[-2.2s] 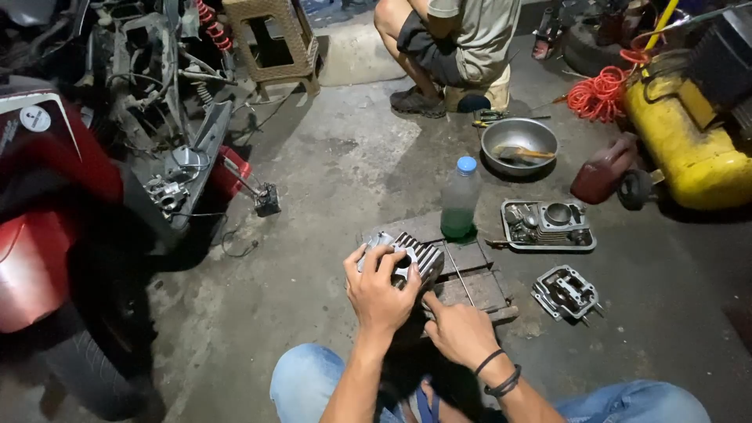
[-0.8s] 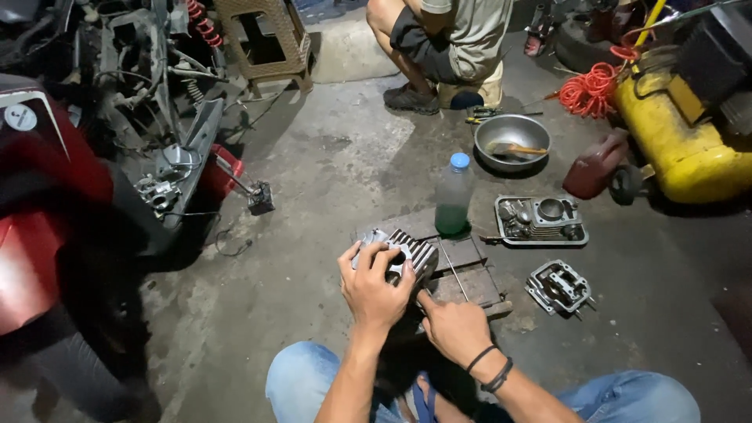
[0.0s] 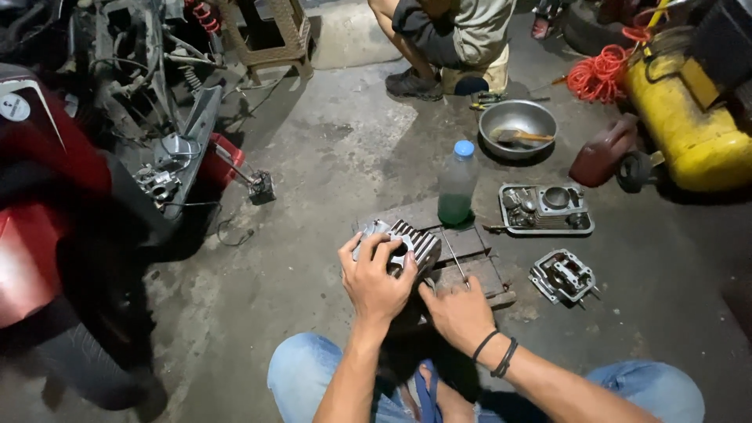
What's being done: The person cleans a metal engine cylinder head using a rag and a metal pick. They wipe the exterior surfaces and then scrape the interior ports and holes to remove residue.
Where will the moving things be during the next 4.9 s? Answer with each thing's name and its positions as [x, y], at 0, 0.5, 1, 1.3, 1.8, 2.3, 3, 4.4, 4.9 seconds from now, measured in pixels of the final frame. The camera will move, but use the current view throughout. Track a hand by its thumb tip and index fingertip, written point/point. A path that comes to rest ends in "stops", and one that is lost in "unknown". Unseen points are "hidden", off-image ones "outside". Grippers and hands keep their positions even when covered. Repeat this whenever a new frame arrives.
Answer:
dirty grey rag: [427, 288] [426, 305] [427, 322] [421, 320] [419, 317] [422, 308] [421, 318] [422, 305] [450, 297]
right hand: [436, 303]/[424, 287] [416, 312]/[422, 284] [421, 301]/[417, 304] [414, 311]/[421, 280] [411, 314]/[418, 285] [420, 315]/[422, 281] [418, 316]/[421, 285] [419, 315]/[418, 287] [453, 301]/[447, 275]

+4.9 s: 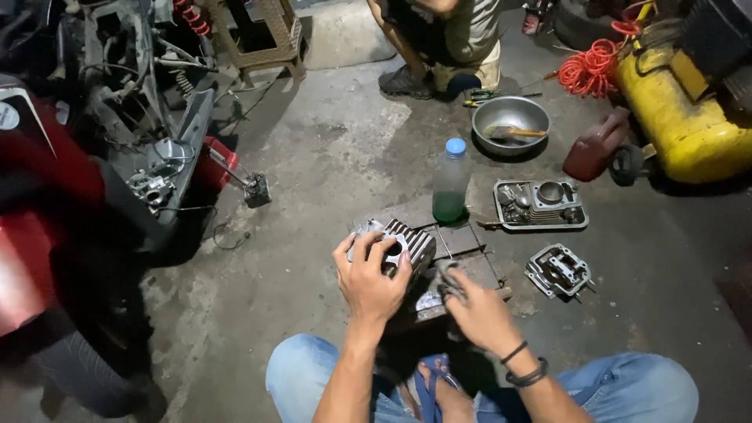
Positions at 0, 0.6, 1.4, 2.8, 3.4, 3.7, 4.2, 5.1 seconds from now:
silver finned cylinder head: [396, 250] [386, 256] [350, 256] [342, 235] [344, 234] [348, 236] [355, 250] [354, 255]
dirty grey rag: [448, 294] [463, 330] [422, 328] [417, 312] [435, 302] [450, 299] [411, 215] [415, 224]
left hand: [403, 252]/[394, 244] [395, 257]/[361, 225] [305, 231]/[307, 223] [303, 206]/[304, 214] [302, 213]/[299, 226] [324, 218]/[305, 222] [333, 230]/[316, 213] [336, 258]/[300, 244]
right hand: [450, 298]/[444, 272] [468, 314]/[460, 305] [418, 310]/[411, 299] [411, 294]/[405, 277] [428, 286]/[425, 272] [444, 284]/[440, 270] [391, 225]/[413, 205] [399, 235]/[418, 216]

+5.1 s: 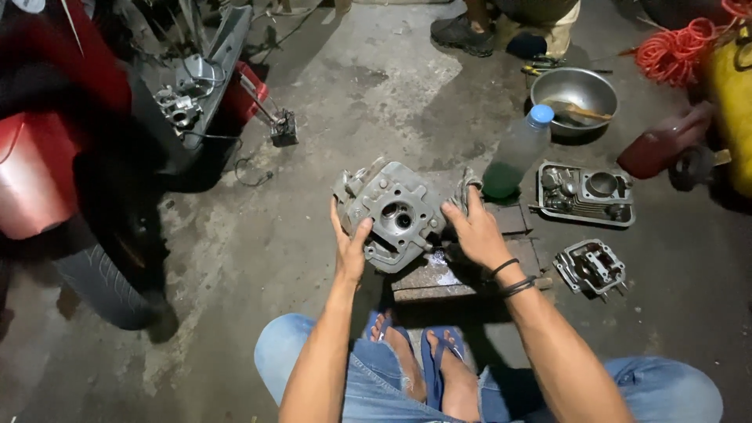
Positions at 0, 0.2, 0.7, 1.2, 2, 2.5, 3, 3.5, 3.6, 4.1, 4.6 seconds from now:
silver finned cylinder head: [392, 216] [391, 210] [388, 199] [421, 207] [466, 238] [463, 236] [458, 228] [454, 231] [453, 233] [439, 235] [435, 233]
dirty grey rag: [464, 194] [462, 187] [455, 172] [495, 183] [530, 244] [528, 239] [547, 237] [515, 218] [518, 219] [515, 221] [514, 227]
left hand: [375, 216]/[335, 194] [368, 208]/[333, 190] [367, 202]/[336, 186] [374, 188]/[365, 185] [440, 210]/[415, 197] [423, 210]/[417, 175] [429, 213]/[420, 183] [420, 216]/[414, 188] [419, 218]/[413, 189] [403, 222]/[400, 195] [394, 211]/[390, 194]
right hand: [447, 204]/[467, 185] [442, 194]/[465, 178] [436, 179]/[460, 162] [475, 197]/[492, 178] [518, 254]/[525, 241] [511, 266]/[521, 256] [547, 238]/[553, 230] [515, 252]/[513, 244] [516, 254]/[519, 249] [518, 265]/[535, 259] [505, 274]/[523, 277]

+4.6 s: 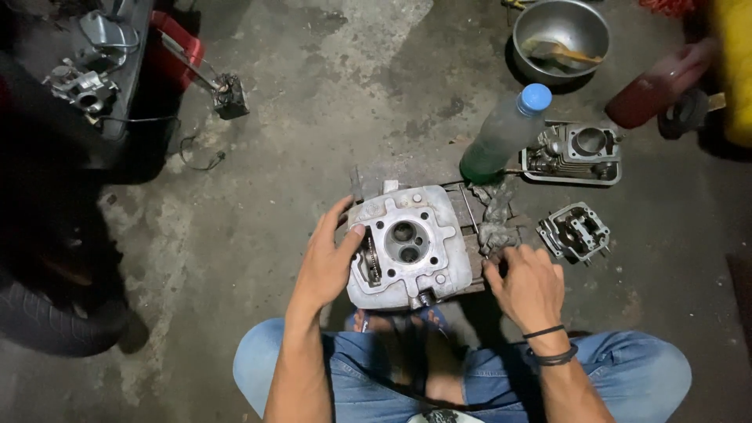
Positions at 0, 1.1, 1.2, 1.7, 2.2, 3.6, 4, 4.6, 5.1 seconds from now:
dirty grey rag: [497, 221] [496, 252] [496, 252] [496, 252] [496, 252] [517, 249] [519, 238] [520, 244] [516, 232]
T-handled metal pick: [475, 226] [487, 320] [489, 333] [485, 335] [561, 301] [573, 336] [608, 351] [593, 348] [601, 331]
left hand: [358, 225]/[353, 198] [438, 305]/[421, 263] [467, 332]/[459, 286] [475, 359]/[452, 303] [508, 307]/[513, 278] [520, 263]/[504, 264] [516, 238]/[501, 237] [520, 253]/[504, 245] [531, 270]/[524, 231]
right hand: [487, 266]/[507, 267] [510, 365]/[495, 342] [499, 370]/[478, 348] [504, 367]/[487, 342] [550, 318]/[538, 304] [545, 342]/[528, 317] [582, 374]/[558, 348] [562, 356]/[539, 332] [574, 343]/[558, 313]

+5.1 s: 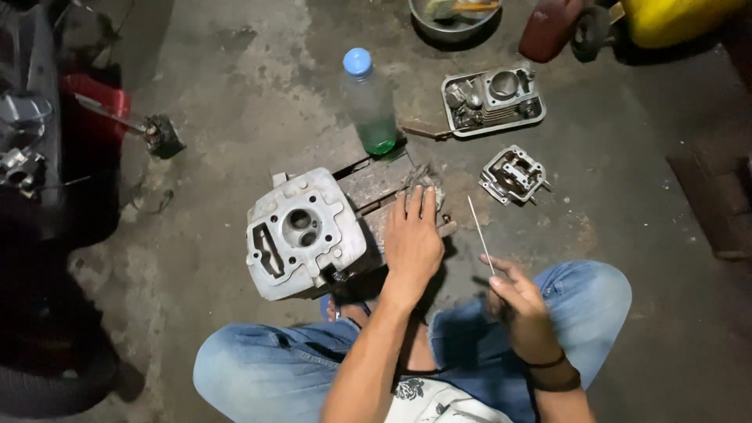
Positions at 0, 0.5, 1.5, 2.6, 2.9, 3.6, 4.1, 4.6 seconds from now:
T-handled metal pick: [489, 261] [469, 257] [394, 228] [378, 246] [356, 243] [354, 247] [357, 245] [349, 245]
left hand: [445, 222]/[429, 188] [382, 333]/[395, 324] [250, 217]/[254, 200] [257, 221]/[266, 202] stops
right hand: [494, 279]/[481, 256] [476, 259]/[473, 238] [400, 202]/[404, 149] [342, 237]/[337, 240] [319, 236]/[315, 237] stops

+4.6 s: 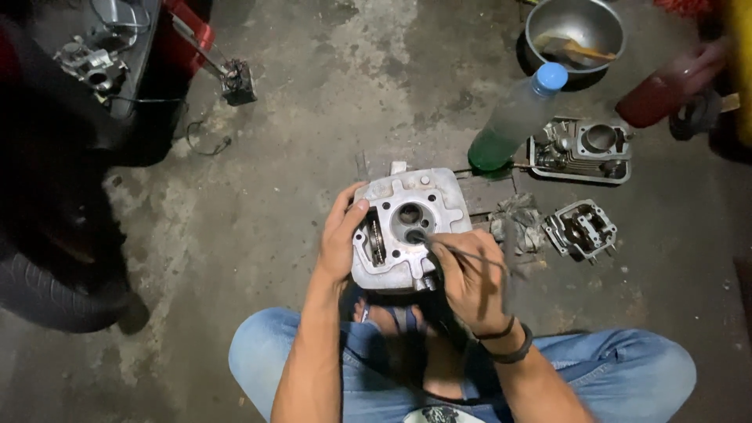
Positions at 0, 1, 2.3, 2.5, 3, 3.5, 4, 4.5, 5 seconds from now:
T-handled metal pick: [472, 256] [568, 275] [497, 270] [498, 270] [504, 265] [496, 271] [533, 267] [580, 254] [506, 186]
left hand: [370, 202]/[372, 185] [302, 210]/[303, 199] [378, 221]/[366, 188] [378, 219]/[366, 189] [383, 220]/[364, 187] [383, 220]/[363, 187] [381, 216]/[363, 186] [401, 228]/[389, 192] [389, 199]/[376, 165]
right hand: [439, 239]/[428, 239] [528, 247]/[510, 246] [447, 244]/[439, 244] [448, 246]/[439, 241] [450, 237]/[441, 239] [442, 242]/[435, 245] [485, 240]/[473, 238] [526, 255]/[516, 250] [472, 196]/[466, 198]

